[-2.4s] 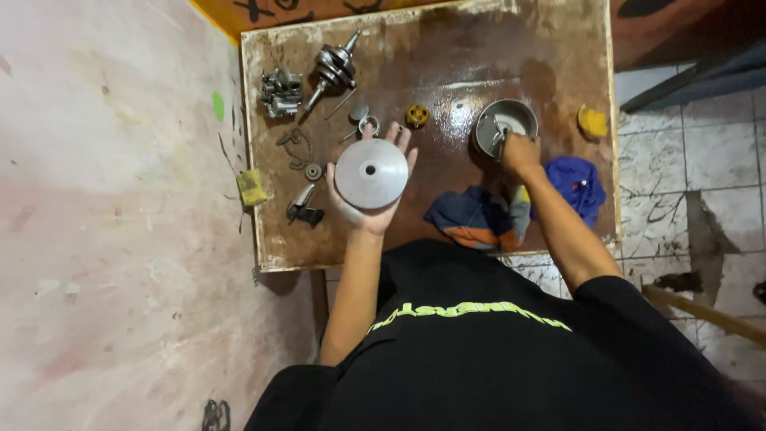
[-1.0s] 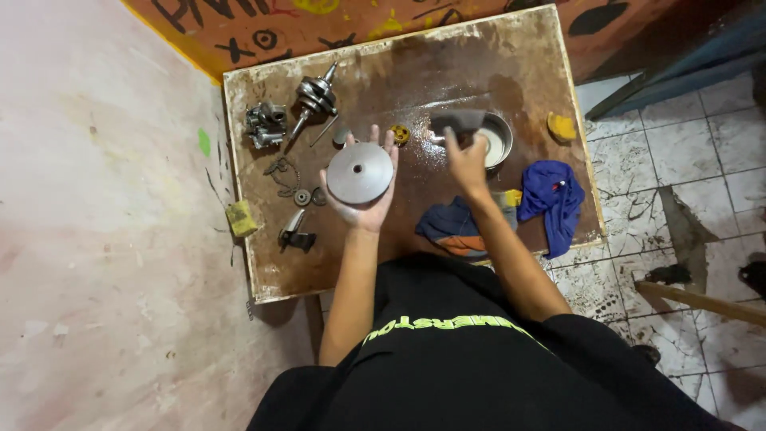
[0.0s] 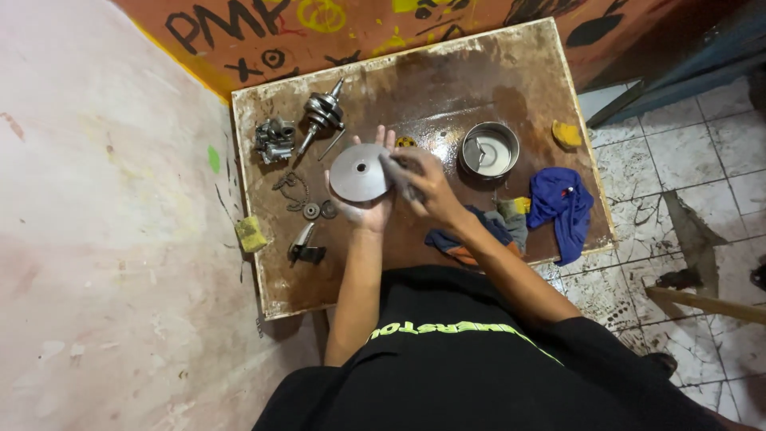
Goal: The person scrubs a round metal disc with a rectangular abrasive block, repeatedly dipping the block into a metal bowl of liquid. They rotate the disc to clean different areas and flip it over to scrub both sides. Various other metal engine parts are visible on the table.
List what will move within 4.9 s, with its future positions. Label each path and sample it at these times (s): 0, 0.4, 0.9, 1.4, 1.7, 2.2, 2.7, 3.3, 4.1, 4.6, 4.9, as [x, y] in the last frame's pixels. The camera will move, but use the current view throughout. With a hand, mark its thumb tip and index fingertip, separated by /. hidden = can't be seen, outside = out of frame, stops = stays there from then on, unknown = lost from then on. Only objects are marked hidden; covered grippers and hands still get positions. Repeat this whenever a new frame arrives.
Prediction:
round silver metal disc: [360, 172] [358, 171] [359, 168] [366, 172] [371, 171] [368, 173] [379, 164] [369, 170] [370, 181] [361, 185] [362, 186]
gray rectangular abrasive block: [397, 176] [397, 165] [394, 166] [394, 165] [391, 165] [378, 169] [377, 201] [378, 199] [380, 205] [378, 185] [387, 185]
left hand: [322, 170]/[355, 134] [319, 168]/[351, 134] [319, 165]/[352, 129] [325, 165]/[361, 130] [331, 161]/[373, 127] [334, 153]/[370, 121] [368, 138]/[405, 128] [322, 156]/[363, 128] [331, 169]/[379, 133] [321, 173]/[357, 134] [319, 177]/[363, 136]
right hand: [404, 187]/[389, 165] [398, 171]/[391, 156] [400, 172]/[382, 149] [403, 177]/[398, 158] [403, 188]/[392, 158] [391, 183]/[372, 152] [393, 226]/[357, 201] [400, 228]/[367, 200] [382, 216]/[365, 189] [381, 206]/[366, 174] [388, 215]/[379, 180]

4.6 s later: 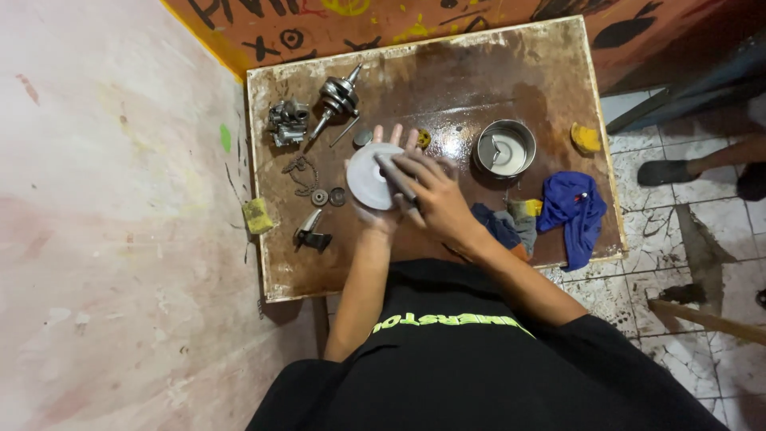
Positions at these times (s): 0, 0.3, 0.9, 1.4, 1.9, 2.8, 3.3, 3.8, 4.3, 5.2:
round silver metal disc: [378, 175] [379, 176] [390, 186] [374, 184] [378, 177] [384, 166] [408, 192] [393, 195] [385, 188] [363, 170]
gray rectangular abrasive block: [396, 176] [405, 177] [396, 170] [403, 195] [390, 201] [380, 220] [425, 182] [418, 197] [425, 206] [522, 133]
left hand: [340, 160]/[378, 123] [337, 164]/[383, 125] [363, 172]/[401, 143] [348, 166]/[378, 139] [341, 162]/[379, 128] [364, 148]/[407, 129] [378, 168]/[416, 153] [360, 177]/[403, 153] [340, 179]/[390, 139] [320, 158]/[364, 122]
right hand: [397, 198]/[386, 164] [404, 208]/[398, 171] [393, 186]/[385, 146] [408, 213]/[389, 190] [392, 227]/[379, 189] [381, 251]/[367, 204] [421, 196]/[415, 157] [416, 211]/[403, 179] [428, 216]/[407, 201] [522, 131]/[526, 133]

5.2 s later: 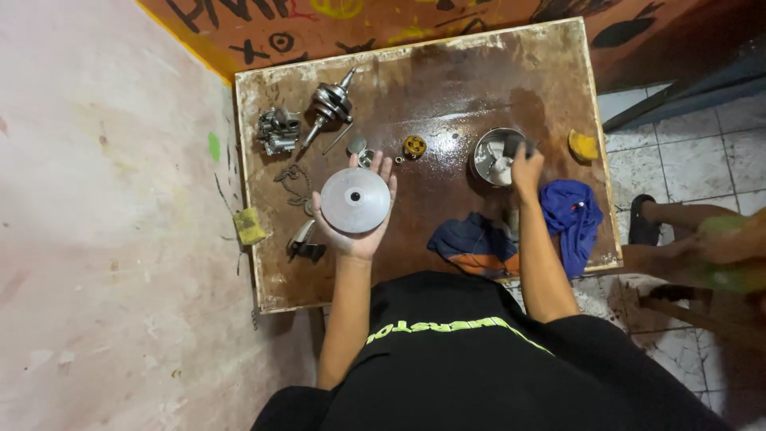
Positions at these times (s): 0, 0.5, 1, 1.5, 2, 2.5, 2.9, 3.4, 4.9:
round silver metal disc: [356, 200] [375, 206] [407, 172] [398, 186] [391, 190] [392, 170] [396, 175] [395, 175] [400, 164]
gray rectangular abrasive block: [517, 146] [543, 138] [396, 218] [399, 214] [404, 199] [427, 163] [454, 148] [411, 177] [415, 196]
left hand: [311, 190]/[356, 150] [335, 192]/[381, 160] [374, 157]/[416, 135] [371, 167]/[411, 149] [362, 163]/[400, 140] [357, 170]/[380, 149] [401, 181]/[383, 163] [396, 181]/[388, 163] [365, 179]/[384, 164]
right hand: [517, 144]/[521, 146] [537, 139]/[549, 142] [406, 224]/[389, 202] [403, 222]/[389, 197] [405, 215]/[387, 186] [420, 171]/[423, 147] [437, 146]/[433, 147] [410, 186]/[402, 164] [407, 207]/[396, 187]

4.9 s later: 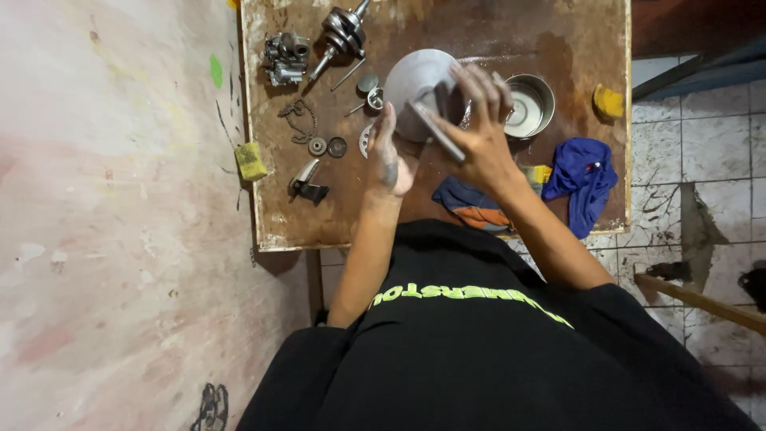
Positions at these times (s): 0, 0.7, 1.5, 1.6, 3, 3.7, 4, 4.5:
round silver metal disc: [425, 91] [425, 98] [405, 132] [401, 133] [421, 102] [423, 122] [428, 128] [436, 133]
gray rectangular abrasive block: [439, 127] [489, 102] [513, 105] [514, 106] [498, 90] [453, 110] [448, 134] [451, 141]
left hand: [386, 106]/[406, 92] [422, 112]/[409, 93] [400, 143]/[387, 119] [396, 145]/[388, 126] [381, 92]/[415, 61] [382, 111]/[425, 92] [391, 113]/[436, 98] [406, 115]/[445, 103]
right hand: [430, 138]/[420, 115] [479, 112]/[483, 72] [516, 115]/[521, 107] [518, 117]/[523, 108] [494, 92]/[500, 81] [453, 130]/[449, 100] [460, 142]/[452, 120] [446, 168]/[442, 149]

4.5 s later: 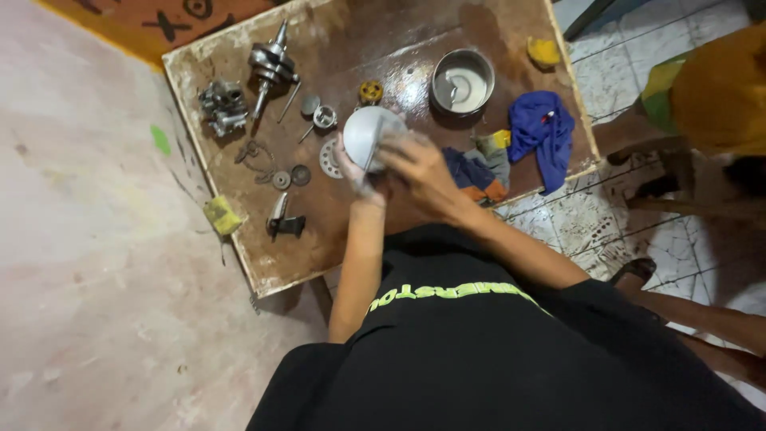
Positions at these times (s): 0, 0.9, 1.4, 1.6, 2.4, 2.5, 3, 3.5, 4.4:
round silver metal disc: [372, 138] [357, 123] [364, 116] [354, 115] [367, 122] [369, 119] [369, 125] [384, 118] [380, 89]
gray rectangular abrasive block: [385, 144] [358, 152] [359, 148] [378, 110] [374, 125] [374, 135] [372, 147] [381, 101] [368, 142]
left hand: [336, 129]/[372, 107] [314, 120]/[374, 96] [317, 114]/[358, 82] [300, 123]/[344, 81] [324, 118]/[367, 86] [324, 117]/[367, 86] [323, 121]/[360, 84] [351, 103]/[383, 82] [338, 93]/[365, 67]
right hand: [389, 170]/[379, 154] [385, 178]/[351, 160] [377, 165]/[349, 155] [394, 135]/[375, 106] [385, 153]/[367, 117] [389, 162]/[368, 132] [394, 180]/[369, 147] [388, 125]/[387, 91] [381, 167]/[355, 134]

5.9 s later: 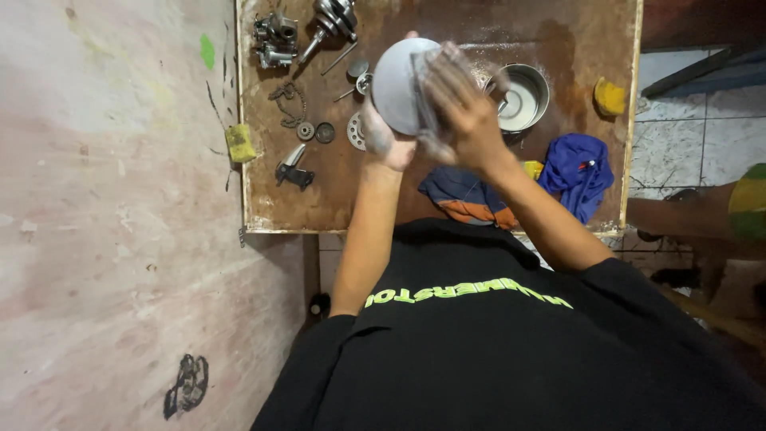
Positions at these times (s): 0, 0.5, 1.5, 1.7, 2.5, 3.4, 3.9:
round silver metal disc: [407, 86] [425, 79] [402, 99] [394, 95] [414, 100] [426, 97] [397, 101]
gray rectangular abrasive block: [429, 98] [399, 114] [474, 86] [505, 92] [523, 60] [393, 139] [409, 147]
left hand: [369, 78]/[411, 42] [374, 88]/[415, 58] [359, 90]/[395, 61] [341, 89]/[383, 50] [366, 87]/[406, 56] [381, 93]/[413, 71] [345, 98]/[395, 78]
right hand: [419, 128]/[425, 74] [395, 148]/[386, 96] [479, 97]/[470, 80] [503, 106]/[505, 87] [522, 56]/[527, 36] [404, 159]/[371, 130] [415, 163]/[385, 145]

